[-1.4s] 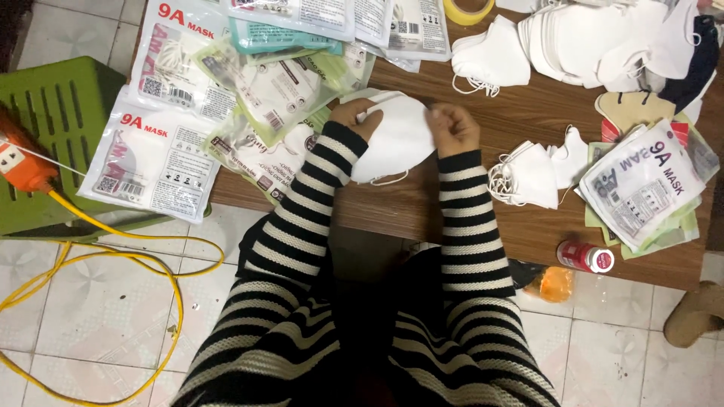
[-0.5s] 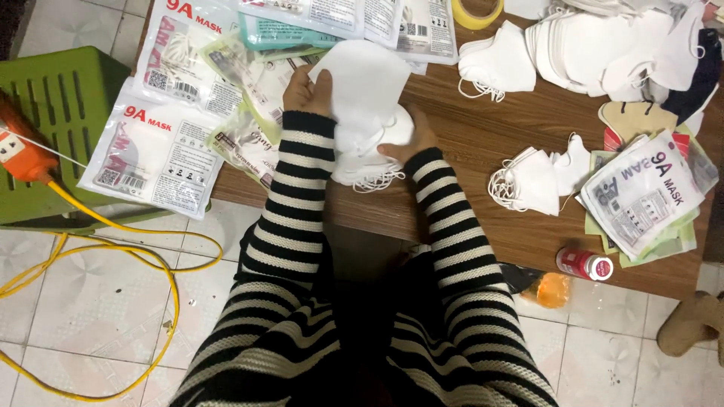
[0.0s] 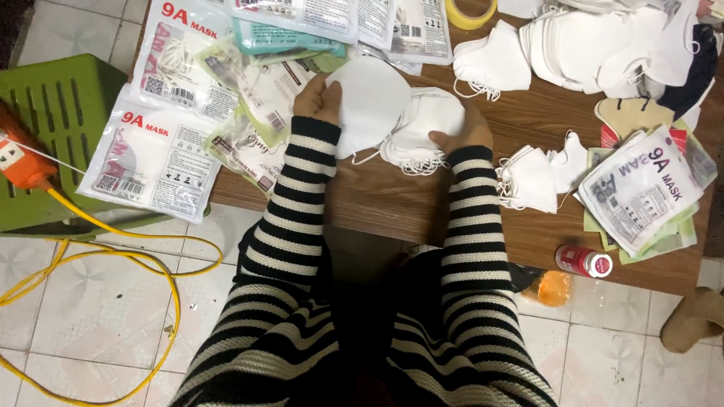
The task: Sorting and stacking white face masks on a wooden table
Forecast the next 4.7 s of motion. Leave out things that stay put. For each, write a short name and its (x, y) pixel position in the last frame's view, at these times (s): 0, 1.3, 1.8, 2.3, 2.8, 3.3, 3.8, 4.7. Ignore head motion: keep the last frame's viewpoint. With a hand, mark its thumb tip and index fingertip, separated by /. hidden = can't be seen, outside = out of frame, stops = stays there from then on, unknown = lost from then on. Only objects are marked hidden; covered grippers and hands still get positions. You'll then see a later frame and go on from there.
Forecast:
bunch of white face masks: (366, 104) (389, 145) (371, 115) (364, 109) (369, 117) (383, 134) (370, 128) (374, 114)
white face mask: hidden hidden hidden (427, 121) (407, 148) (399, 131) (409, 145) hidden
left hand: (336, 85)/(343, 77) (390, 116)/(392, 113) (361, 89)/(356, 90) (348, 88)/(351, 79) (365, 99)/(366, 93) (376, 96)/(371, 117) (369, 94)/(370, 103) (353, 91)/(359, 86)
right hand: (432, 135)/(463, 99) (408, 130)/(416, 126) (434, 131)/(462, 108) (449, 119)/(459, 116) (435, 120)/(445, 107) (428, 113)/(437, 112) (439, 114)/(447, 112) (431, 127)/(459, 104)

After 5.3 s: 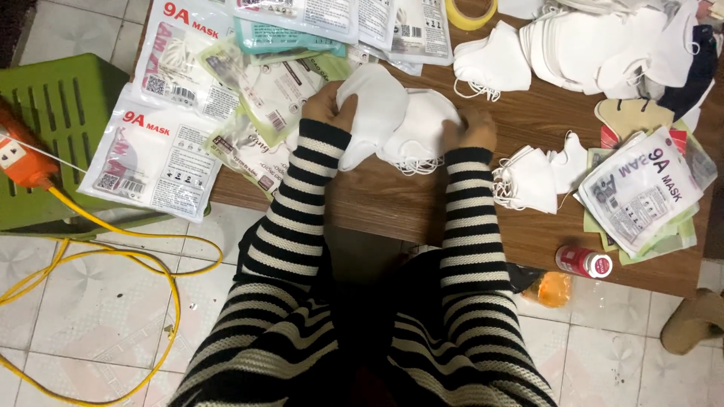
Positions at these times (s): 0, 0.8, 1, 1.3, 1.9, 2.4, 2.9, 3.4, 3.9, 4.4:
bunch of white face masks: (370, 111) (370, 118) (384, 138) (381, 129) (373, 115) (369, 112) (363, 104) (372, 117) (377, 125) (372, 114)
white face mask: (427, 122) (416, 141) (398, 135) hidden hidden hidden hidden hidden hidden hidden
white face mask: hidden hidden hidden hidden hidden (425, 121) (431, 123) (410, 128) (406, 134) (435, 127)
left hand: (350, 93)/(353, 86) (367, 98)/(361, 100) (383, 107)/(377, 108) (368, 96)/(364, 102) (360, 97)/(358, 92) (365, 87)/(354, 95) (349, 91)/(348, 81) (372, 101)/(370, 93) (370, 96)/(365, 90) (368, 96)/(359, 97)
right hand: (449, 122)/(461, 115) (444, 120)/(449, 115) (425, 122)/(429, 120) (431, 114)/(440, 110) (433, 131)/(462, 113) (442, 129)/(464, 114) (470, 110)/(479, 105) (450, 116)/(454, 113) (444, 122)/(451, 119) (477, 111)/(479, 100)

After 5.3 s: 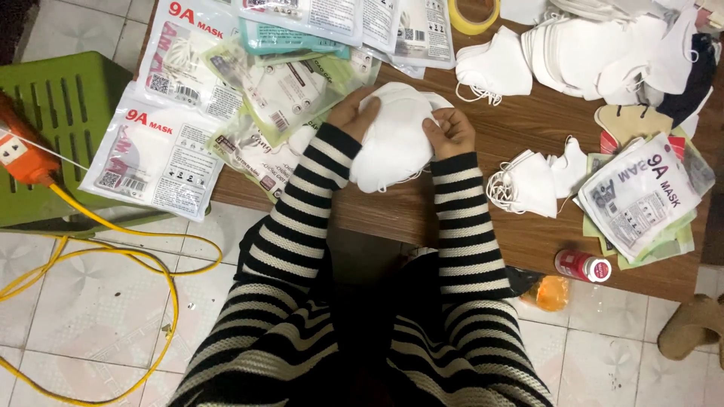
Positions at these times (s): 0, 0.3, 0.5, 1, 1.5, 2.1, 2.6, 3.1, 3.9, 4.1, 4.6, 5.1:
bunch of white face masks: (387, 136) (392, 138) (355, 97) (356, 97) (384, 134) (366, 108) (363, 108) (364, 108) (381, 129) (379, 121) (387, 129) (377, 109)
white face mask: hidden hidden hidden (419, 129) (395, 140) hidden hidden hidden hidden hidden hidden hidden
white face mask: hidden hidden hidden hidden hidden hidden (432, 125) (426, 132) (404, 126) (444, 134) hidden hidden
left hand: (376, 98)/(375, 86) (380, 124)/(393, 114) (344, 102)/(356, 83) (349, 91)/(354, 78) (395, 125)/(387, 113) (367, 94)/(360, 93) (358, 91)/(354, 91) (365, 93)/(352, 96) (369, 100)/(371, 108) (363, 95)/(364, 100) (374, 106)/(365, 99) (347, 90)/(341, 71)
right hand: (429, 117)/(435, 115) (432, 115)/(435, 113) (448, 117)/(456, 111) (432, 138)/(452, 119) (408, 127)/(416, 118) (433, 134)/(463, 111) (458, 125)/(467, 123) (463, 116)/(470, 105) (446, 113)/(451, 108) (485, 114)/(487, 109) (446, 118)/(447, 113) (431, 136)/(464, 110)

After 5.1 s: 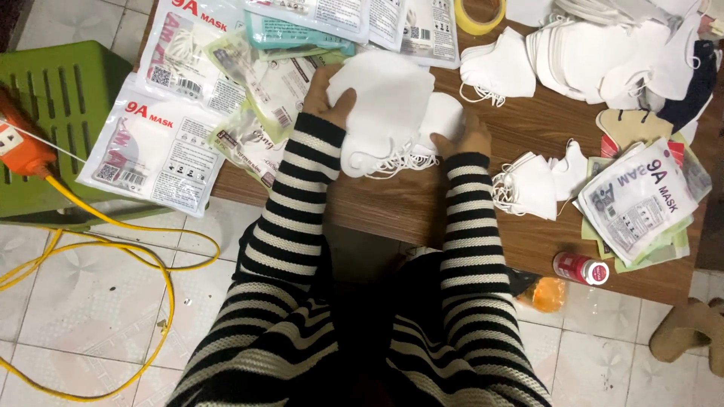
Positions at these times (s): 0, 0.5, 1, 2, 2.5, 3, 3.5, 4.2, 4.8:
bunch of white face masks: (382, 107) (371, 101) (384, 116) (367, 97) (391, 130) (382, 115) (394, 129) (377, 110) (367, 101)
white face mask: (439, 119) (463, 112) hidden hidden hidden hidden hidden hidden hidden
white face mask: hidden hidden hidden (444, 119) (405, 133) (461, 113) hidden hidden hidden
white face mask: hidden hidden hidden hidden hidden hidden hidden (437, 117) (452, 113)
left hand: (352, 88)/(347, 68) (354, 97)/(366, 84) (372, 97)/(372, 95) (356, 90)/(356, 83) (382, 102)/(381, 110) (368, 91)/(367, 101) (377, 100)/(380, 106) (350, 91)/(357, 65) (360, 96)/(362, 82)
right hand: (434, 136)/(468, 111) (494, 112)/(502, 108) (441, 116)/(450, 113) (480, 116)/(493, 109) (438, 116)/(447, 108) (499, 107)/(497, 107) (438, 112)/(439, 110) (439, 125)/(459, 110) (497, 107)/(507, 101)

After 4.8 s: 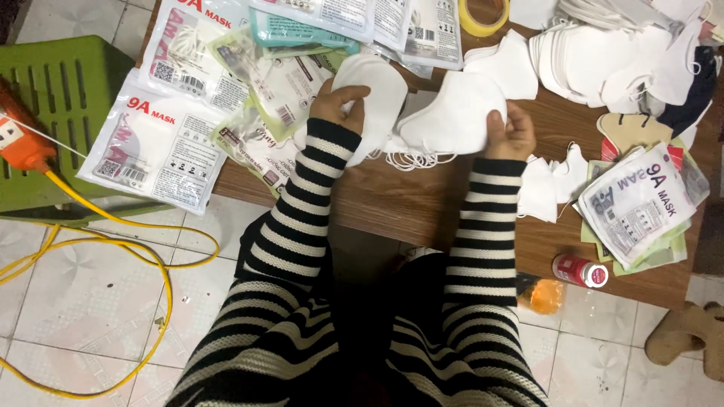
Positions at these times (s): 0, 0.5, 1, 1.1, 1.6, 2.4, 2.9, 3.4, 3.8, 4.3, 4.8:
bunch of white face masks: (370, 102) (391, 126) (386, 122) (387, 122) (389, 135) (398, 129) (372, 98) (371, 98) (372, 100) (377, 109) (383, 112)
white face mask: (455, 115) (410, 133) (418, 130) (416, 130) (420, 129) hidden hidden hidden hidden hidden hidden
left hand: (363, 97)/(365, 82) (394, 105)/(390, 104) (392, 105)/(391, 103) (399, 114)/(394, 107) (399, 124)/(400, 114) (390, 107)/(383, 103) (361, 83)/(352, 78) (362, 85)/(358, 83) (363, 83)/(354, 81) (371, 88)/(366, 85) (377, 91)/(372, 91)
right hand: (500, 110)/(509, 104) (451, 116)/(457, 111) (467, 111)/(471, 112) (464, 112)/(467, 112) (466, 110)/(472, 108) (447, 109)/(448, 104) (431, 137)/(463, 109) (450, 124)/(471, 112) (464, 124)/(474, 122) (455, 117)/(474, 102) (449, 118)/(464, 108)

